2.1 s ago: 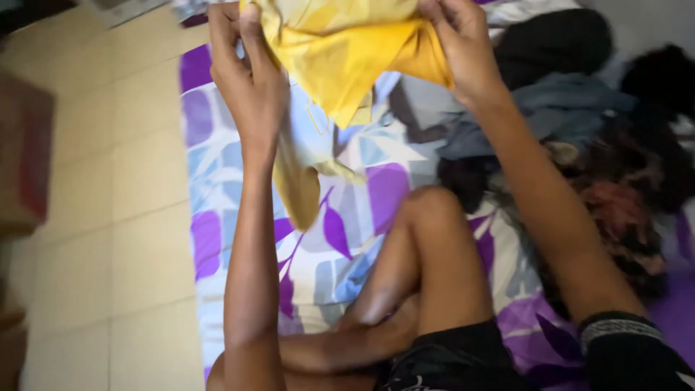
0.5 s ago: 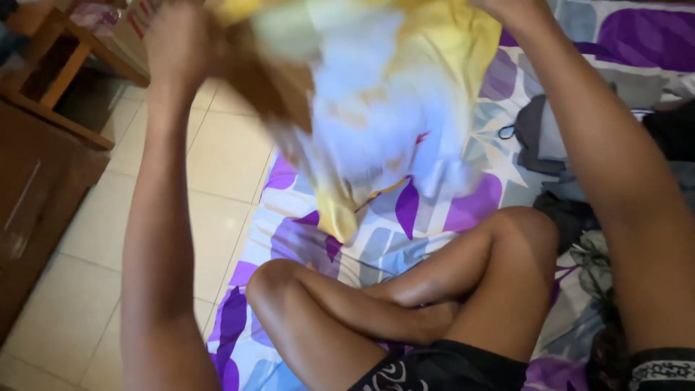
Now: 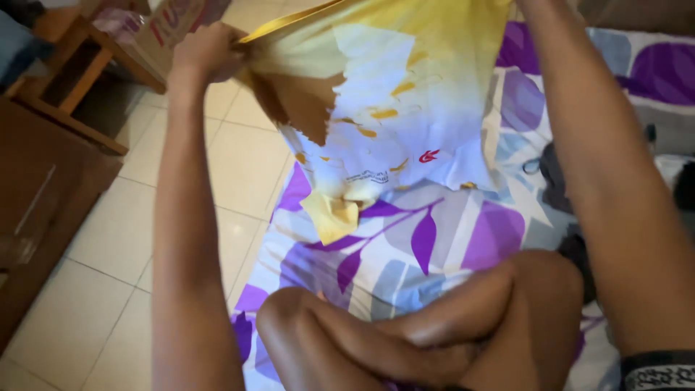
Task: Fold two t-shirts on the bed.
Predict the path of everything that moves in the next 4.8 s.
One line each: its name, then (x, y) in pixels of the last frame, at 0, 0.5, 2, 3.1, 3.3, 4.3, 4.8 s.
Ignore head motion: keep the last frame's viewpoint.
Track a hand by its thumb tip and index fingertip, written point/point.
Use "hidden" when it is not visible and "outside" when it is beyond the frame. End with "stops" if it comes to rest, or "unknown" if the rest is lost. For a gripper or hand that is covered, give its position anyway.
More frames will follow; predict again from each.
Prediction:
yellow and white t-shirt: (369, 98) (334, 30) (389, 208) (382, 206) (379, 212) stops
left hand: (253, 60)/(250, 45) (199, 43)/(215, 24) (282, 148)/(279, 145) (325, 253)/(301, 229) (324, 302)/(312, 267) (322, 310)/(325, 307) (358, 275)/(365, 269)

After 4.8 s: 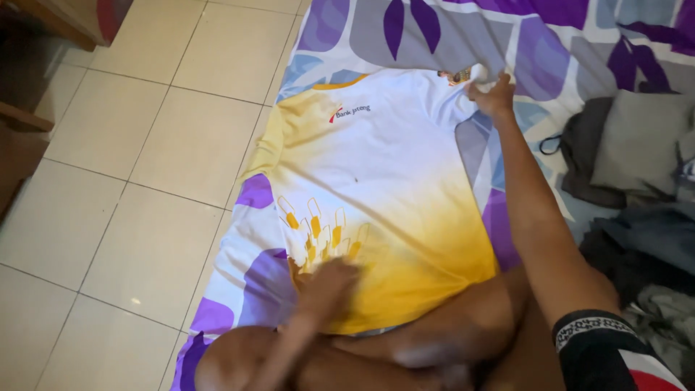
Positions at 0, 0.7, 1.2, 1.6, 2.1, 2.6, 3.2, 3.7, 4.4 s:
yellow and white t-shirt: (375, 201) (374, 192) (370, 199) (367, 196) (354, 184) (354, 183) (355, 188) (356, 189) (352, 203)
left hand: (351, 287)/(358, 279) (498, 265)/(480, 254) (443, 287)/(446, 285) (447, 297)/(452, 296) (432, 294)/(437, 289) (405, 298)/(395, 282) (436, 293)/(441, 288) (443, 295)/(444, 281) (430, 324)/(422, 304)
right hand: (468, 90)/(498, 78) (469, 171)/(488, 174) (442, 186)/(443, 181) (462, 98)/(464, 102) (416, 29)/(390, 38) (355, 78)/(365, 62) (386, 70)/(393, 64) (382, 69)/(393, 55) (406, 256)/(411, 218)

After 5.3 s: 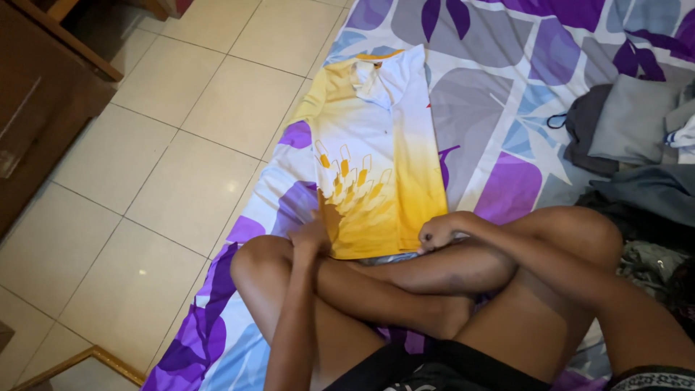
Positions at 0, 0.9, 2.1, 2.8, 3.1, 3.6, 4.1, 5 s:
yellow and white t-shirt: (376, 155) (368, 158) (377, 157) (379, 153) (376, 151) (377, 146) (373, 147) (370, 140)
left hand: (328, 248)/(309, 208) (414, 221)/(415, 199) (384, 108)/(377, 91) (379, 101)/(367, 97) (375, 104)/(369, 104) (382, 107)/(374, 101) (321, 129)/(301, 120) (338, 230)/(337, 210)
right hand: (423, 253)/(431, 250) (365, 87)/(372, 87) (412, 102)/(416, 101) (420, 81)/(429, 70) (411, 50)/(416, 45) (405, 61)/(414, 50) (390, 128)/(393, 104) (282, 117)/(279, 110)

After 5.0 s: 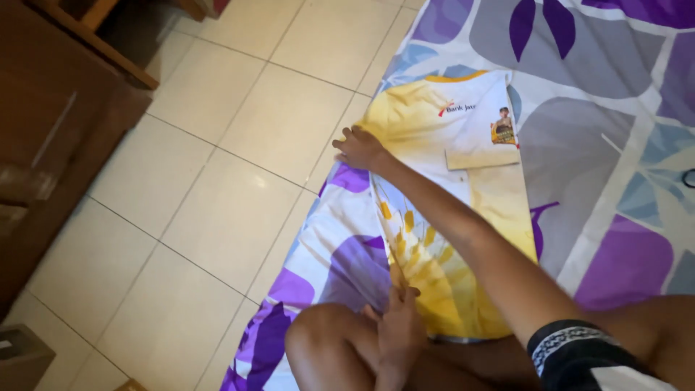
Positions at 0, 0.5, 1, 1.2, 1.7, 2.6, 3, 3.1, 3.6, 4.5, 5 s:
yellow and white t-shirt: (456, 201) (470, 217) (479, 213) (479, 215) (471, 222) (473, 201) (474, 207) (472, 208) (476, 201) (479, 186) (467, 175)
left hand: (414, 316)/(412, 289) (454, 345)/(464, 327) (466, 347)/(476, 325) (468, 351)/(480, 334) (418, 224)/(413, 208) (424, 89)/(403, 81) (425, 96)/(422, 114) (430, 97)/(428, 101) (431, 145)/(407, 125) (428, 226)/(433, 214) (426, 203)/(413, 193)
right hand: (342, 154)/(338, 146) (448, 97)/(437, 93) (464, 116)/(495, 89) (468, 109)/(480, 104) (485, 106)/(496, 104) (514, 116)/(520, 116) (470, 189)/(466, 181) (468, 191)/(461, 181) (490, 221)/(493, 203) (550, 220)/(534, 214) (508, 199)/(520, 192)

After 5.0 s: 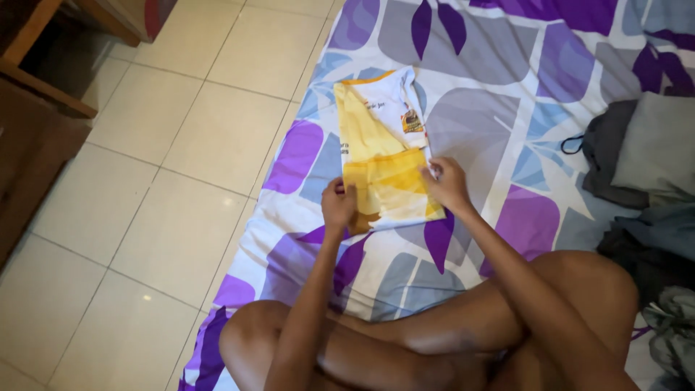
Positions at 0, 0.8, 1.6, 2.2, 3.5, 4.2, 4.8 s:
yellow and white t-shirt: (387, 155) (386, 150) (388, 145) (379, 94) (378, 100) (406, 172) (404, 158)
left hand: (352, 183)/(341, 177) (343, 161)/(340, 159) (362, 218)/(368, 204) (352, 68)/(336, 46) (353, 143)/(350, 142) (386, 177)/(381, 168) (364, 197)/(343, 194)
right hand: (421, 170)/(430, 162) (418, 149)/(427, 145) (434, 212)/(422, 201) (404, 61)/(409, 37) (388, 117)/(393, 109) (441, 173)/(432, 173) (440, 182)/(450, 180)

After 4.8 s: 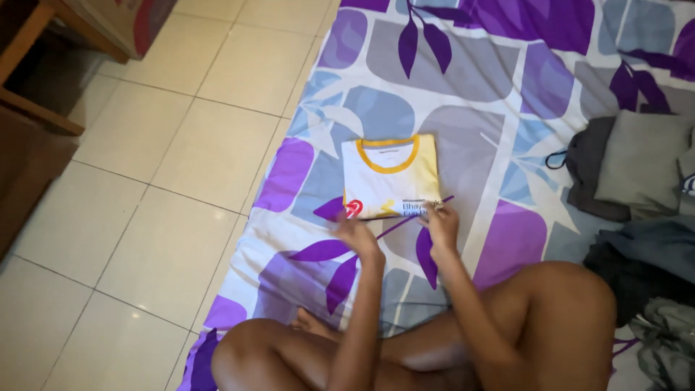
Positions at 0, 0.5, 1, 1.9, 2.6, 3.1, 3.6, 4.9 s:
yellow and white t-shirt: (391, 177) (391, 177) (391, 177) (406, 173) (535, 21) (523, 60) stops
blue-grey t-shirt: (655, 245) (655, 245) (655, 245) (655, 245) (655, 245) (655, 245) (655, 245) outside
left hand: (353, 214)/(333, 211) (378, 182)/(369, 160) (382, 168)/(371, 149) (368, 176)/(377, 182) (501, 7)/(495, 22) (526, 84)/(521, 58) (521, 88)/(527, 64) (567, 207)/(567, 203)
right hand: (427, 200)/(437, 197) (406, 180)/(418, 157) (402, 168)/(413, 146) (446, 178)/(445, 190) (592, 17)/(584, 34) (541, 83)/(557, 58) (521, 83)/(540, 60) outside

